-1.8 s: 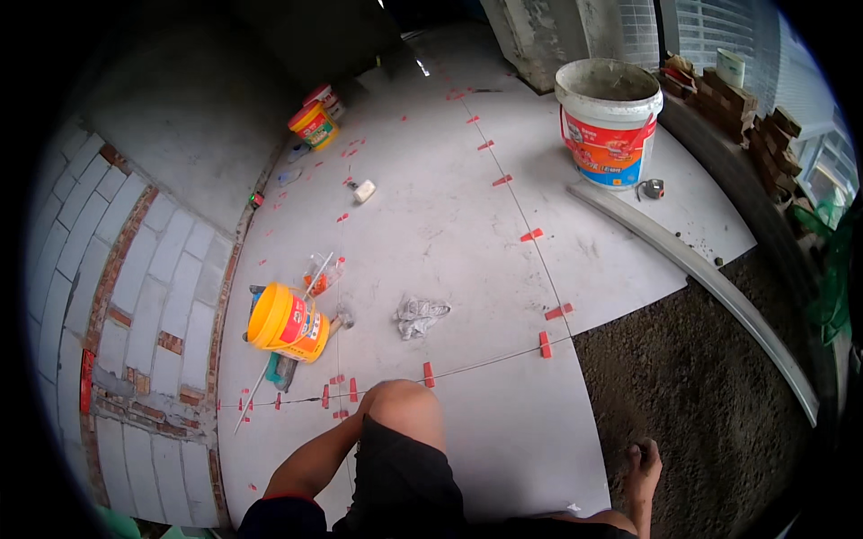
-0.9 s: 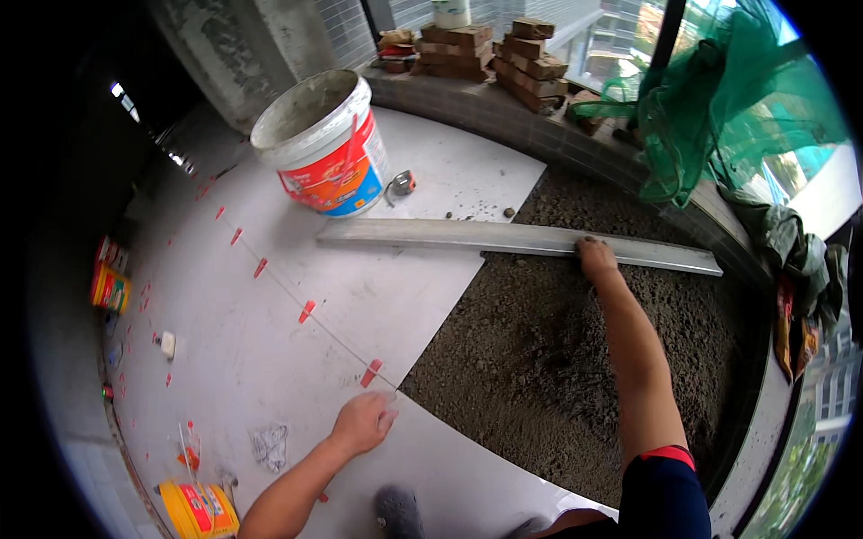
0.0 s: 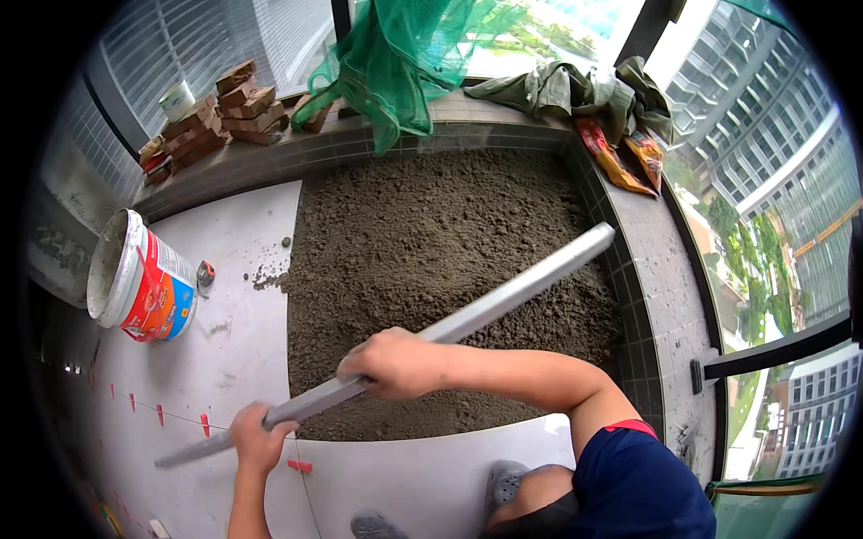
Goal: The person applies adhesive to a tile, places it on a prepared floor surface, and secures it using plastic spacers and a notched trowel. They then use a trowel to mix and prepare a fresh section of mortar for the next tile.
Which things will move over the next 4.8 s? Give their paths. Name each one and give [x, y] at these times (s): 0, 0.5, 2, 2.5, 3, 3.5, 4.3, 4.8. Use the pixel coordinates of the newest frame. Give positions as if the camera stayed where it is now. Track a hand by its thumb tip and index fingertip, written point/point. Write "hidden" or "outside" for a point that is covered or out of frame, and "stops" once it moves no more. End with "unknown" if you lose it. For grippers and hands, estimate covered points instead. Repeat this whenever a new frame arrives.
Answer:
long aluminium straightedge: [398, 357] [191, 491] [166, 462] stops
large white bucket with red and blue label: [142, 279] [142, 279] [142, 279] [137, 315] [189, 370] [206, 356] [222, 348] [223, 351]
notched trowel with wooden handle: hidden hidden hidden [605, 450] [506, 388] [444, 338] [368, 309] [482, 319]
left hand: [291, 429]/[271, 420] outside [109, 294]/[131, 310] [95, 345]/[103, 340] [123, 379]/[123, 369] [150, 354]/[136, 325] [205, 329]/[177, 300] [158, 350]/[140, 319]
right hand: [370, 385]/[353, 376] [522, 378]/[517, 370] [590, 439]/[611, 415] [618, 450]/[623, 456] [505, 386]/[508, 388] [431, 328]/[437, 326] [361, 358]/[368, 335] [473, 305]/[476, 310]

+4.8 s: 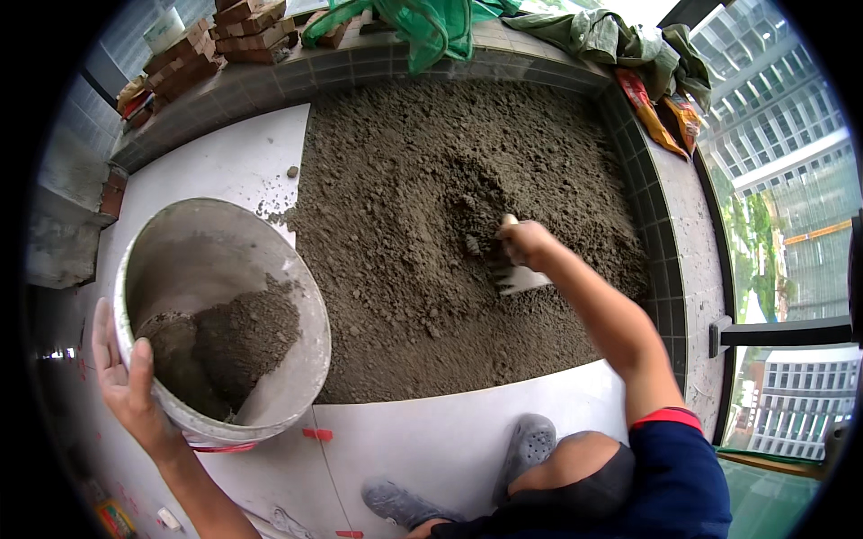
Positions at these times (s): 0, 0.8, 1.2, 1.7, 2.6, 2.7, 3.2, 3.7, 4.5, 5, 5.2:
large white bucket with red and blue label: [222, 325] [237, 328] [204, 328] [239, 291] [202, 304] [179, 303] [192, 305] [218, 298] [194, 306] stops
notched trowel with wooden handle: [515, 256] [357, 264] [594, 333] [557, 274] [602, 316] [614, 327] [587, 260] [466, 232] [578, 275] [576, 276] [629, 288]
left hand: [134, 342]/[107, 301] [185, 312]/[143, 274] [112, 346]/[91, 314] [141, 297]/[113, 259] [99, 338]/[90, 310] [85, 344]/[78, 315] [88, 328]/[80, 274] [120, 304]/[112, 235] [91, 336]/[80, 275] [93, 333]/[82, 277] [92, 336]/[80, 283]
right hand: [506, 240]/[509, 246] [370, 312]/[375, 283] [592, 325]/[591, 325] [547, 256]/[551, 255] [601, 321]/[599, 313] [617, 321]/[618, 322] [582, 241]/[582, 244] [468, 270]/[477, 250] [566, 307]/[573, 291] [568, 307]/[572, 294] [607, 319]/[617, 304]

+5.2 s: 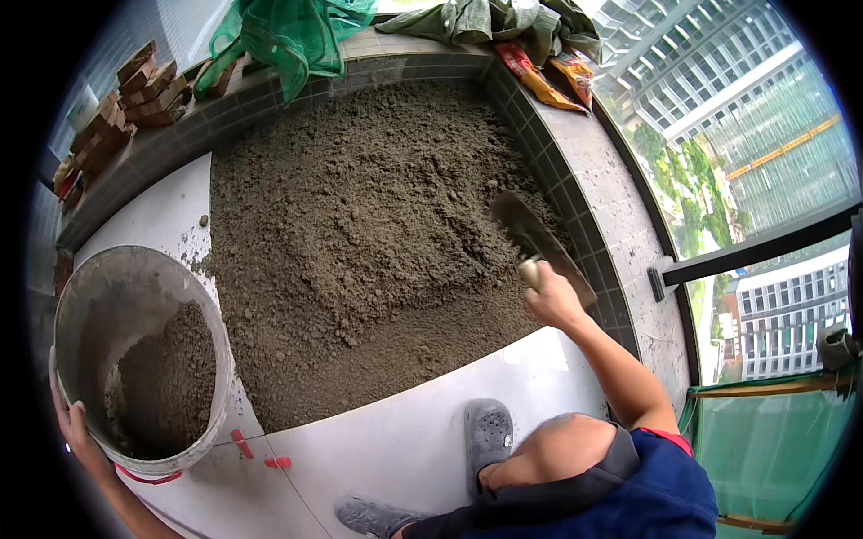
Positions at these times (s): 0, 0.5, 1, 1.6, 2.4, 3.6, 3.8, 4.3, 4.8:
large white bucket with red and blue label: [143, 362] [148, 360] [167, 349] [141, 369] [129, 369] [138, 356] [134, 364] [145, 346] [140, 361]
notched trowel with wooden handle: [542, 256] [436, 293] [376, 266] [421, 341] [333, 288] [339, 235] [339, 242] [251, 237] [387, 214]
left hand: [71, 400]/[54, 358] [76, 404]/[57, 352] [106, 386]/[80, 333] [82, 410]/[58, 367] [92, 371]/[69, 330] [84, 394]/[59, 358] [84, 392]/[59, 357] [95, 351]/[71, 314] unknown
right hand: [526, 293]/[534, 276] [419, 284]/[423, 284] [366, 292]/[374, 279] [420, 340]/[421, 338] [324, 291]/[328, 280] [321, 223]/[324, 223] [324, 234]/[331, 230] [264, 280]/[274, 262] [367, 199]/[371, 198]

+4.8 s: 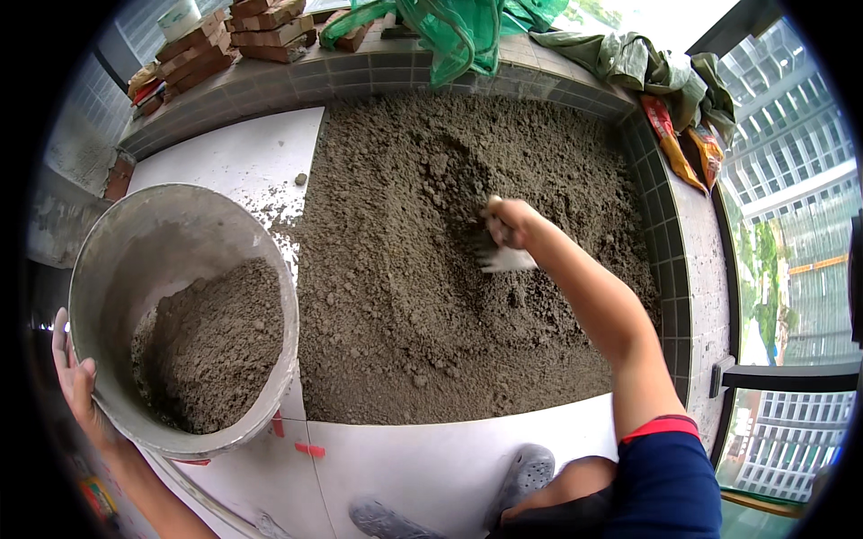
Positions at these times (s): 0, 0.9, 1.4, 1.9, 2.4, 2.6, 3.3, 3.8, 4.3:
large white bucket with red and blue label: [185, 321] [184, 324] [173, 329] [155, 341] [176, 336] [188, 328] [171, 326] [159, 342] [161, 350]
notched trowel with wooden handle: [502, 236] [359, 229] [577, 277] [553, 224] [491, 234] [338, 243] [395, 275] [406, 280] [413, 229]
left hand: [82, 359]/[68, 308] [101, 339]/[75, 282] [75, 373]/[61, 328] [66, 395]/[51, 350] [91, 377]/[65, 319] [111, 342]/[78, 283] [81, 362]/[61, 304] [88, 361]/[62, 305] [97, 343]/[64, 289]
right hand: [485, 213]/[490, 214] [360, 276]/[372, 245] [581, 259]/[580, 265] [548, 201]/[552, 205] [487, 232]/[486, 223] [352, 294]/[359, 259] [375, 248]/[377, 252] [392, 272]/[398, 268] [409, 267]/[414, 235]

